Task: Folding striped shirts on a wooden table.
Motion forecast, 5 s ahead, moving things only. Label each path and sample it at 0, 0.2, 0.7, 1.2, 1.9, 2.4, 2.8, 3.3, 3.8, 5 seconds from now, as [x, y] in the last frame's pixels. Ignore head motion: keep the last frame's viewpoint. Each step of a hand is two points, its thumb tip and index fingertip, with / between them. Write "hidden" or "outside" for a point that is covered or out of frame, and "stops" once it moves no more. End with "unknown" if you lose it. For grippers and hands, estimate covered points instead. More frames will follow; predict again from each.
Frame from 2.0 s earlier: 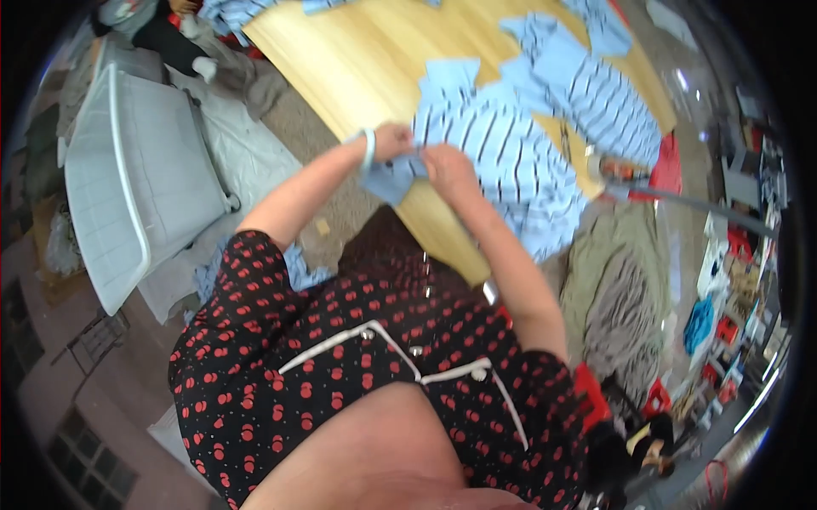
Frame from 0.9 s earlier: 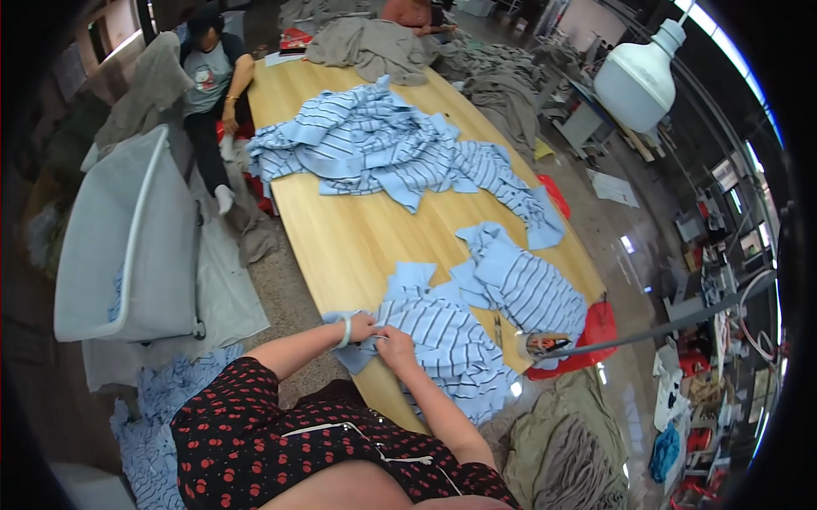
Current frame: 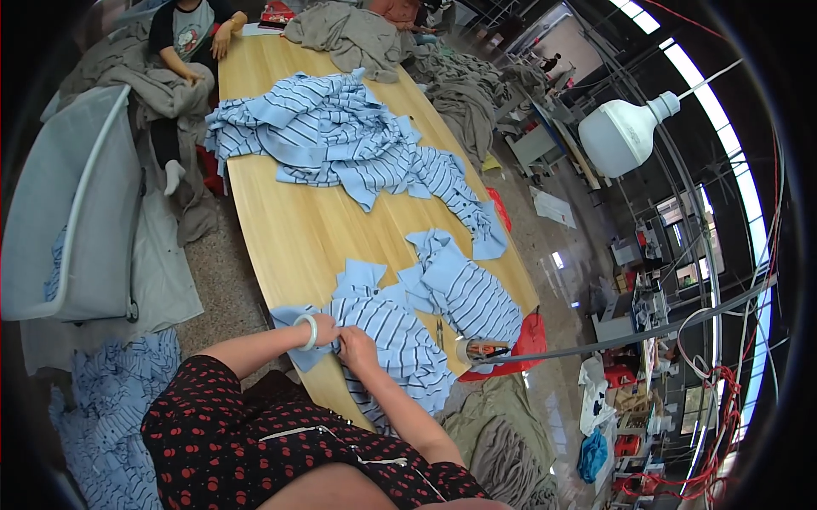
left hand: [338, 332]/[328, 331] [334, 338]/[327, 331] [328, 328]/[327, 329] [323, 330]/[323, 328] [321, 331]/[322, 335] [317, 336]/[321, 333] [320, 339]/[319, 337] [319, 339]/[314, 331] [345, 338]/[341, 327] [354, 334]/[343, 335]
right hand: [341, 338]/[340, 335] [339, 339]/[340, 336] [338, 333]/[339, 332] [337, 333]/[336, 329] [340, 341]/[341, 334] [337, 343]/[339, 338] [331, 332]/[331, 333] [344, 348]/[347, 346] [347, 349]/[348, 348] [361, 342]/[358, 336]

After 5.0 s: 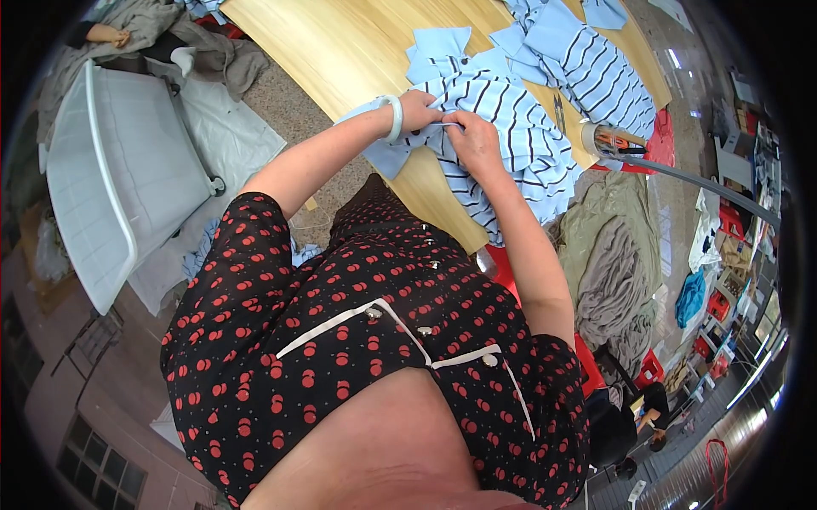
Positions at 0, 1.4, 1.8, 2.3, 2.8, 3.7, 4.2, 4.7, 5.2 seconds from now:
light blue striped shirt: [508, 134] [508, 134] [510, 135] [517, 139] [520, 136] [525, 141] [534, 147] stops
left hand: [445, 118]/[432, 122] [440, 124]/[433, 122] [436, 121]/[431, 120] [437, 115]/[435, 115] [454, 122]/[457, 104] [462, 110]/[459, 102] [473, 111]/[463, 114] [473, 121]/[464, 116] [461, 113]/[460, 111]
right hand: [455, 127]/[450, 120] [451, 124]/[453, 124] [456, 122]/[454, 121] [457, 123]/[460, 119] [466, 135]/[467, 132] [482, 129]/[477, 125] [483, 120]/[484, 114] stops

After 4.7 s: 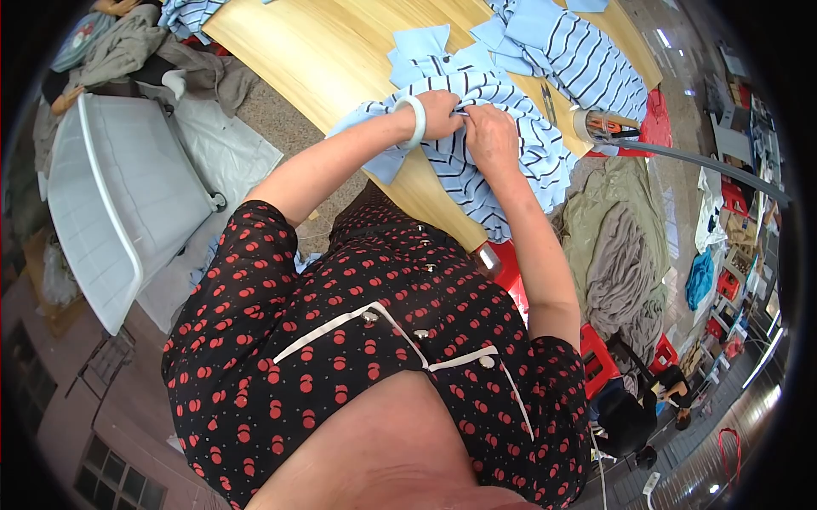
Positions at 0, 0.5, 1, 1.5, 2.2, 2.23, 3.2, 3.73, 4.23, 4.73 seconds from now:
light blue striped shirt: [523, 143] [521, 144] [520, 143] [522, 146] [517, 145] [517, 145] [475, 163] [472, 149] stops
left hand: [458, 119]/[450, 114] [446, 112]/[445, 110] [445, 114]/[441, 114] [444, 116]/[443, 113] [447, 124]/[442, 120] [445, 124]/[441, 119] [465, 124]/[473, 118] [480, 116]/[481, 110] [479, 128]/[472, 118] [486, 119]/[477, 112]
right hand: [470, 118]/[471, 117] [470, 117]/[468, 116] [468, 119]/[464, 115] [462, 120]/[462, 113] [457, 120]/[459, 115] [459, 120]/[461, 115] [478, 128]/[478, 126] [487, 127]/[483, 120] stops

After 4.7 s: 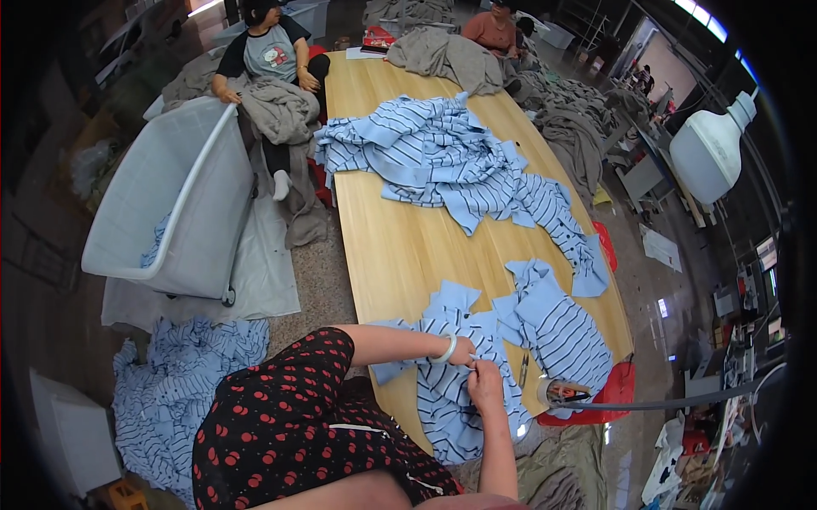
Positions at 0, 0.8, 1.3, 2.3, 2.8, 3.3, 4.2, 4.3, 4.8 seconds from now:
light blue striped shirt: [453, 389] [456, 394] [452, 388] [454, 400] [458, 388] [468, 386] [199, 478] [157, 479] [197, 434]
light blue striped shirt: [451, 307] [451, 307] [451, 307] [451, 307] [451, 307] [451, 307] [471, 365] [465, 359] [463, 378]
left hand: [472, 368]/[468, 361] [465, 373]/[462, 361] [468, 369]/[465, 363] [461, 367]/[461, 363] [470, 356]/[472, 357] [453, 391]/[477, 367] [153, 487]/[153, 481] [120, 508]/[118, 507] [254, 376]/[253, 373]
right hand: [475, 371]/[475, 368] [474, 371]/[472, 367] [475, 370]/[474, 363] [475, 367]/[477, 364] [482, 359]/[492, 349] [489, 398]/[490, 389] [476, 376]/[486, 358] [475, 376]/[484, 357] [472, 391]/[482, 375]

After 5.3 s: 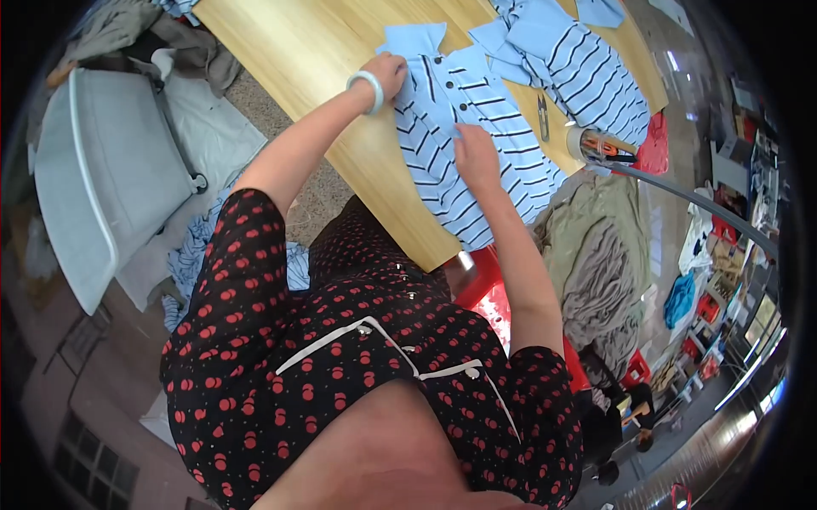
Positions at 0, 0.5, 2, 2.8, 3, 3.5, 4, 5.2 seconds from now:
light blue striped shirt: [472, 143] [479, 143] [478, 144] [484, 148] [483, 149] [485, 154] stops
left hand: [404, 72]/[402, 68] [456, 69]/[425, 69] [397, 123]/[387, 133] [402, 130]/[399, 127] [399, 127]/[397, 123] [404, 133]/[392, 135] [399, 133]/[390, 134] [367, 135]/[359, 131]
right hand: [459, 141]/[461, 126] [412, 112]/[422, 106] [405, 133]/[406, 130] [409, 138]/[408, 136] [408, 139]/[409, 137] [414, 136]/[415, 136] [418, 137]/[417, 137] [421, 161]/[422, 153]

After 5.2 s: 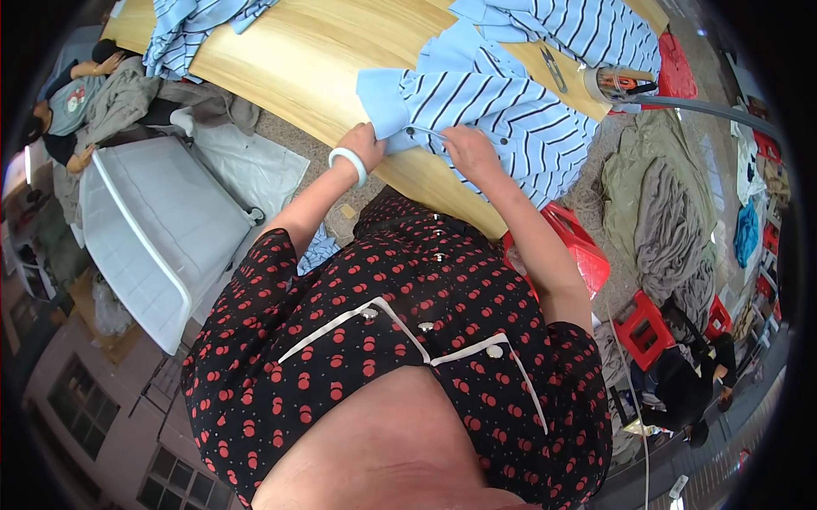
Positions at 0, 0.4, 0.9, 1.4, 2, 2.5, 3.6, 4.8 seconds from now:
left hand: [389, 134]/[381, 132] [442, 131]/[436, 118] [423, 123]/[422, 117] [439, 123]/[432, 123] [441, 115]/[435, 113] [440, 118]/[434, 120] [439, 125]/[437, 126] [435, 117]/[437, 116]
right hand: [447, 144]/[446, 137] [445, 149]/[445, 145] [450, 143]/[445, 137] [445, 137]/[445, 135] [445, 136]/[445, 131] [442, 131]/[443, 123] [451, 128]/[451, 130] [455, 130]/[451, 122]

